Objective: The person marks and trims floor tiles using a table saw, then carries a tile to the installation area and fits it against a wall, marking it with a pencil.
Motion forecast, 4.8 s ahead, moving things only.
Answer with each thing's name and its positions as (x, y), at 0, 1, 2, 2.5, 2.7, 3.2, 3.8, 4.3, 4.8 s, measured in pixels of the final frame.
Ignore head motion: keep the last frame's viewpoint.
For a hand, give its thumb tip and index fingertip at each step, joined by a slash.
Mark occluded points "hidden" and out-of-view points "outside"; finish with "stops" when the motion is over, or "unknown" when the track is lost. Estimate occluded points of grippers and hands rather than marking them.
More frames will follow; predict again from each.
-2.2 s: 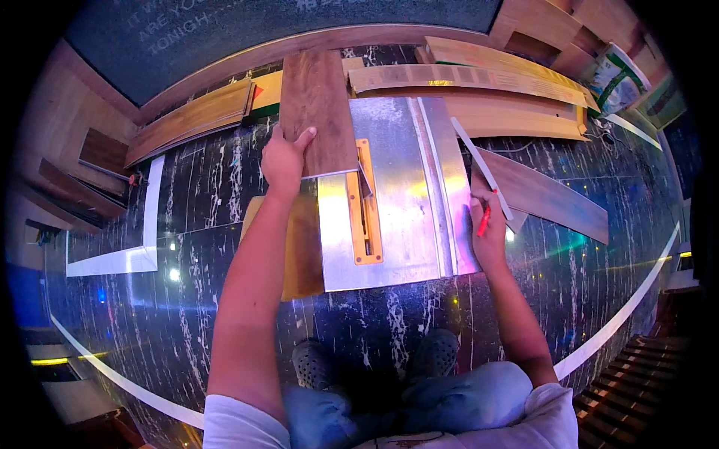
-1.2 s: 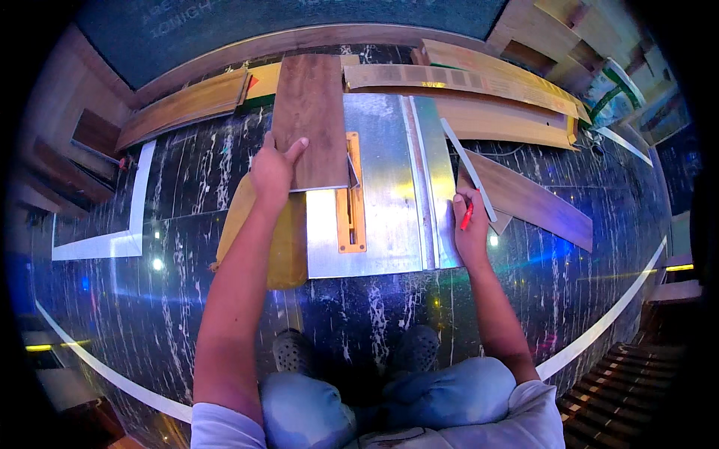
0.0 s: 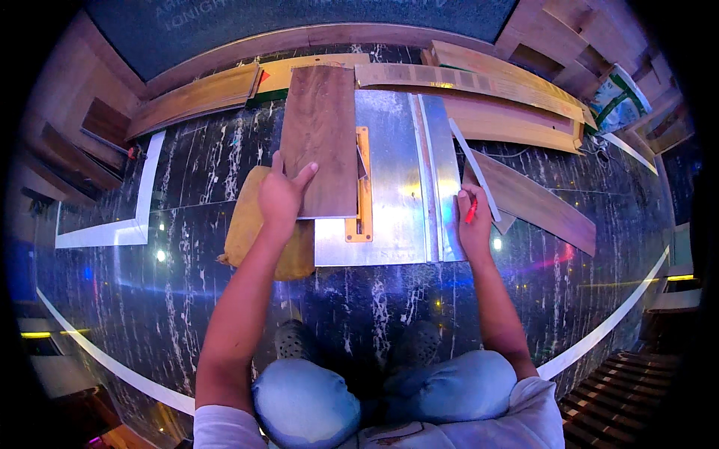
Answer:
brown wood-grain floor tile: (321, 139) (320, 170) (316, 202) (317, 216) (316, 225) (317, 235) (318, 243) (269, 207) (228, 150)
red pencil: (472, 211) (471, 209) (473, 210) (474, 210) (474, 210) (473, 209) (476, 210) (405, 242) (284, 170)
left hand: (317, 167)/(283, 152) (313, 204)/(273, 186) (311, 250)/(269, 227) (310, 269)/(268, 244) (311, 279)/(269, 253) (312, 293)/(270, 268) (311, 304)/(269, 274) (224, 274)/(207, 253) (179, 213)/(178, 210)
right hand: (462, 194)/(464, 189) (462, 193)/(464, 189) (462, 194)/(464, 190) (463, 194)/(464, 190) (463, 194)/(464, 190) (463, 194)/(464, 190) (465, 195)/(466, 191) (368, 246)/(351, 231) (256, 169)/(254, 175)

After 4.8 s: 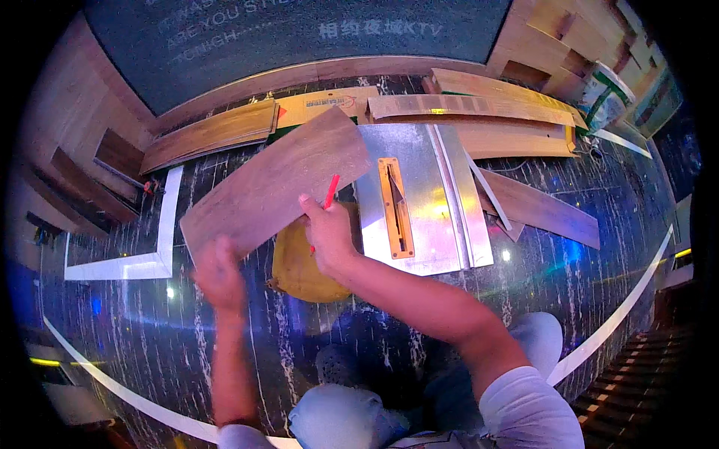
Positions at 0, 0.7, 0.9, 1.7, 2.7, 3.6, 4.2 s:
brown wood-grain floor tile: (275, 182) (307, 156) (320, 155) (316, 160) (317, 168) (360, 121) (396, 127)
red pencil: (328, 200) (305, 188) (333, 173) (338, 178) (341, 184) (411, 146) (423, 174)
left hand: (230, 242)/(226, 240) (297, 175)/(302, 171) (313, 171)/(316, 169) (308, 175)/(308, 173) (309, 183)/(307, 178) (353, 130)/(339, 121) (375, 131)/(361, 119)
right hand: (303, 200)/(300, 205) (306, 182)/(308, 173) (328, 179)/(337, 158) (332, 188)/(341, 164) (331, 196)/(343, 171) (399, 147)/(409, 133) (411, 169)/(426, 154)

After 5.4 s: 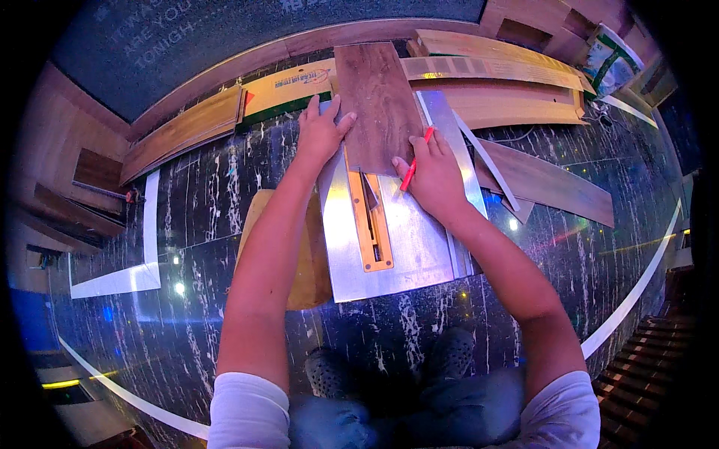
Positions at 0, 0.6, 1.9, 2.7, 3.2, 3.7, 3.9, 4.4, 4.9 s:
brown wood-grain floor tile: (376, 104) (373, 100) (329, 92) (266, 122) (268, 129) (263, 140) stops
red pencil: (415, 162) (410, 153) (404, 101) (402, 103) (448, 150) (431, 155) (470, 136) (472, 121) (399, 142)
left hand: (353, 117)/(337, 98) (323, 143)/(317, 131) (319, 99)/(322, 97) (266, 134)/(262, 129) (271, 146)/(261, 139) (270, 152)/(262, 146) (272, 154)/(265, 147) stops
right hand: (398, 162)/(418, 138) (393, 151)/(413, 131) (389, 95)/(390, 88) (396, 96)/(398, 108) (435, 141)/(431, 142) (421, 150)/(418, 149) (454, 131)/(444, 135) (468, 126)/(453, 130) (402, 120)/(391, 140)

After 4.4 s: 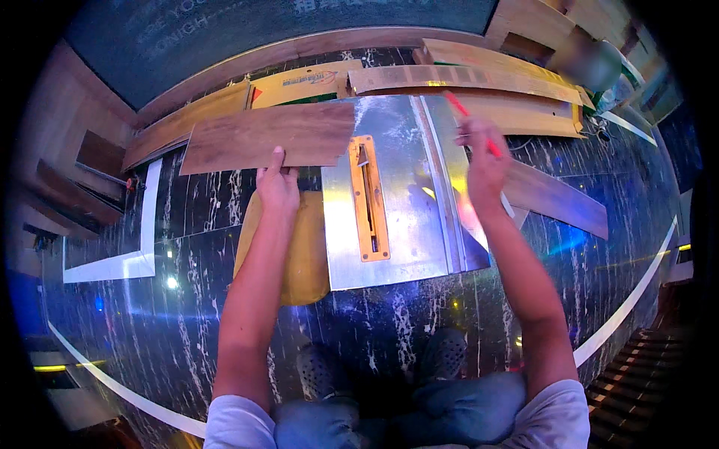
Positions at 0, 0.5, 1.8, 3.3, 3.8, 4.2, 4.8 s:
brown wood-grain floor tile: (268, 137) (271, 136) (271, 154) (275, 159) (282, 153) (284, 149) (277, 153)
red pencil: (472, 122) (401, 140) (306, 155) (318, 151) (323, 154) (325, 150) (320, 155)
left hand: (278, 148)/(272, 143) (280, 149)/(273, 144) (284, 169)/(288, 168) (293, 170)/(298, 166) (295, 171)/(298, 166) (297, 164)/(306, 161) (293, 170)/(303, 166)
right hand: (468, 127)/(454, 130) (406, 119)/(394, 139) (293, 195)/(298, 163) (302, 179)/(316, 153) (305, 183)/(318, 157) (306, 177)/(320, 151) (303, 183)/(317, 157)

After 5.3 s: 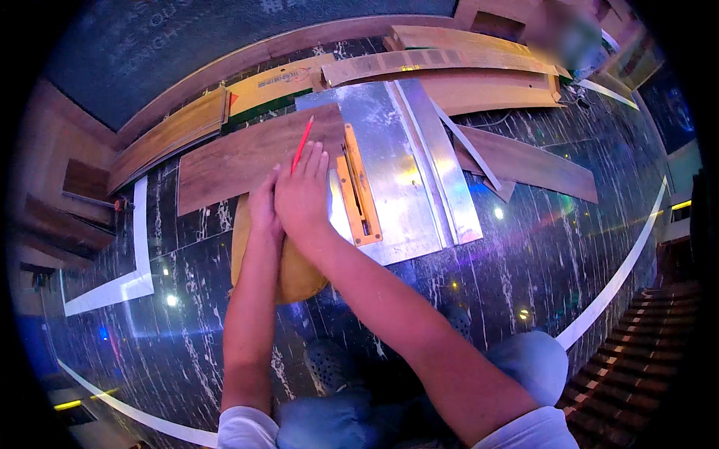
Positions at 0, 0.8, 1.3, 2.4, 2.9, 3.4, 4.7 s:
brown wood-grain floor tile: (262, 154) (391, 42) (435, 102) (423, 126) (420, 126) (416, 122) (411, 121)
left hand: (275, 169)/(282, 161) (274, 78)/(275, 73) (352, 209)/(356, 187) (446, 200)/(410, 166) (444, 199)/(407, 163) (444, 198)/(406, 162) (447, 194)/(410, 161)
right hand: (283, 174)/(293, 150) (416, 35)/(413, 27) (454, 101)/(455, 94) (451, 130)/(443, 128) (447, 130)/(442, 126) (444, 125)/(437, 121) (439, 119)/(432, 117)

